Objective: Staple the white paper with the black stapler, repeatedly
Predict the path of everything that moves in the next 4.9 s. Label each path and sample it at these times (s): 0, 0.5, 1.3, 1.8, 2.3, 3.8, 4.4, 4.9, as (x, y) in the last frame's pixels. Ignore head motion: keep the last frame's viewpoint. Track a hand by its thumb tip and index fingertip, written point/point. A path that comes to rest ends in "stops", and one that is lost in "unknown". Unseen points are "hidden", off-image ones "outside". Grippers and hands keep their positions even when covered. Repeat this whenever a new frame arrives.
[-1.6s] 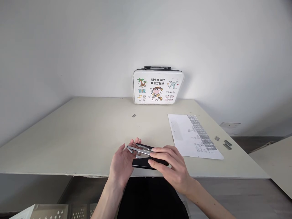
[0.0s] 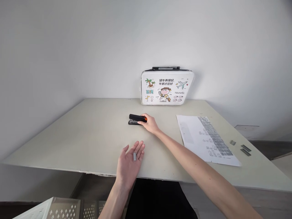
silver staple strip: (135, 156) (139, 155) (176, 164) (180, 164) (231, 134) (237, 136) stops
left hand: (131, 147)/(137, 142) (133, 144)/(141, 138) (151, 139)/(157, 134) (147, 138)/(151, 141) (155, 143)/(158, 148) (156, 145)/(159, 150) stops
right hand: (138, 121)/(139, 118) (141, 158)/(139, 148) (176, 151)/(174, 147) (180, 166)/(178, 166) (234, 134)/(232, 133) (183, 156)/(185, 165) stops

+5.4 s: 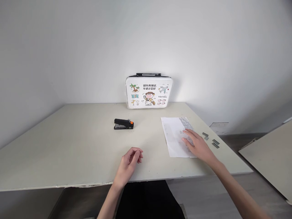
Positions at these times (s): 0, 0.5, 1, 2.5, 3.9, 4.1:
white printed paper: (182, 137) (169, 151) (129, 170) (120, 158) stops
left hand: (140, 151)/(143, 155) (141, 150)/(144, 154) (143, 155)/(141, 144) (114, 150)/(113, 141) stops
right hand: (184, 139)/(182, 132) (173, 155)/(171, 142) (161, 161)/(159, 148) (171, 155)/(169, 149) stops

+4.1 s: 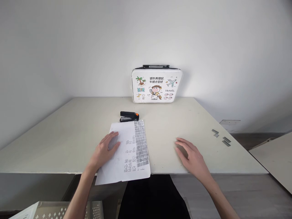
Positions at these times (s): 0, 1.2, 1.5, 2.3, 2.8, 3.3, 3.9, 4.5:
black stapler: (130, 116) (136, 112) (163, 132) (177, 145) stops
silver staple strip: hidden hidden (137, 112) (137, 112) (137, 112) (134, 113) (149, 121) (161, 143)
left hand: (119, 142)/(119, 134) (134, 113)/(133, 110) (161, 135)/(159, 131) (168, 149)/(165, 145) (161, 147)/(159, 146) (135, 114)/(133, 113) (149, 123)/(149, 122) (160, 140)/(158, 145)
right hand: (177, 150)/(175, 144) (177, 149)/(174, 143) (186, 142)/(179, 138) (191, 139)/(183, 138) stops

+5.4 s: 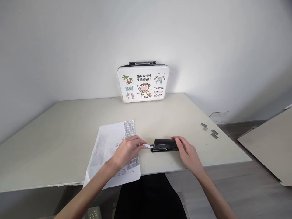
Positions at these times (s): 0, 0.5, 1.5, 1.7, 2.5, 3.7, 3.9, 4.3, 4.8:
white printed paper: (114, 153) (114, 153) (114, 153) (114, 153) (114, 153) (130, 155) (133, 155) stops
left hand: (146, 145)/(147, 145) (146, 146)/(146, 146) (154, 149)/(153, 148) (157, 148)/(154, 146) (133, 156)/(132, 146) (145, 186)/(142, 161) (150, 186)/(149, 162) (136, 180)/(153, 164) (144, 180)/(158, 173)
right hand: (177, 139)/(171, 138) (177, 139)/(171, 137) (176, 141)/(169, 141) (175, 142)/(169, 142) (172, 145)/(169, 144) (169, 149)/(168, 146) (170, 139)/(169, 140) (161, 137)/(159, 139) (161, 138)/(157, 138)

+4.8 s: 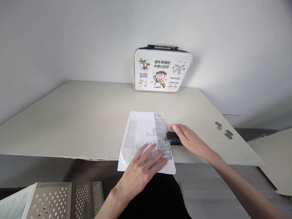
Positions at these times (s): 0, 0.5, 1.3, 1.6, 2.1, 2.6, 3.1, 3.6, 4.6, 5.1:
black stapler: (177, 138) (176, 138) (175, 139) (174, 140) (173, 140) (173, 139) (178, 139) (176, 138) (193, 134) (191, 130)
white printed paper: (147, 141) (152, 140) (154, 140) (153, 141) (153, 141) (153, 141) (153, 142) (150, 141) (155, 136) (184, 122)
left hand: (154, 164)/(169, 160) (160, 164)/(174, 159) (160, 164)/(177, 161) (160, 164)/(176, 161) (160, 164)/(176, 162) (159, 164)/(175, 162) (160, 165)/(176, 162) (157, 165)/(172, 161) (139, 148)/(141, 132) (177, 133)/(174, 121)
right hand: (175, 127)/(168, 128) (174, 126)/(169, 131) (166, 124)/(162, 129) (163, 125)/(161, 130) (163, 125)/(162, 131) (164, 126)/(160, 129) (162, 129)/(158, 123) (173, 136)/(168, 134) (193, 135)/(194, 134) (192, 131)/(191, 129)

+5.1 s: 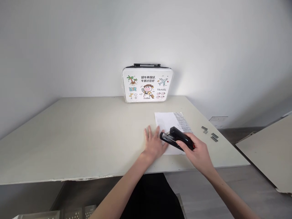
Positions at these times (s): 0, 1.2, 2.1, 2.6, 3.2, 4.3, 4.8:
black stapler: (177, 139) (143, 147) (144, 147) (140, 156) (148, 148) (119, 116) (118, 115)
white printed paper: (172, 131) (182, 132) stops
silver staple strip: hidden hidden hidden (122, 150) hidden (113, 149) (129, 145)
left hand: (168, 142)/(165, 131) (122, 142)/(124, 139) (118, 139)/(122, 137) (123, 143)/(129, 141) (120, 146)/(123, 140) (109, 139)/(114, 135) (122, 134)/(133, 131)
right hand: (178, 140)/(178, 138) (156, 140)/(150, 140) (147, 150)/(148, 144) (147, 161)/(136, 164) (157, 153)/(150, 148) (121, 117)/(122, 113) (131, 149)/(126, 144)

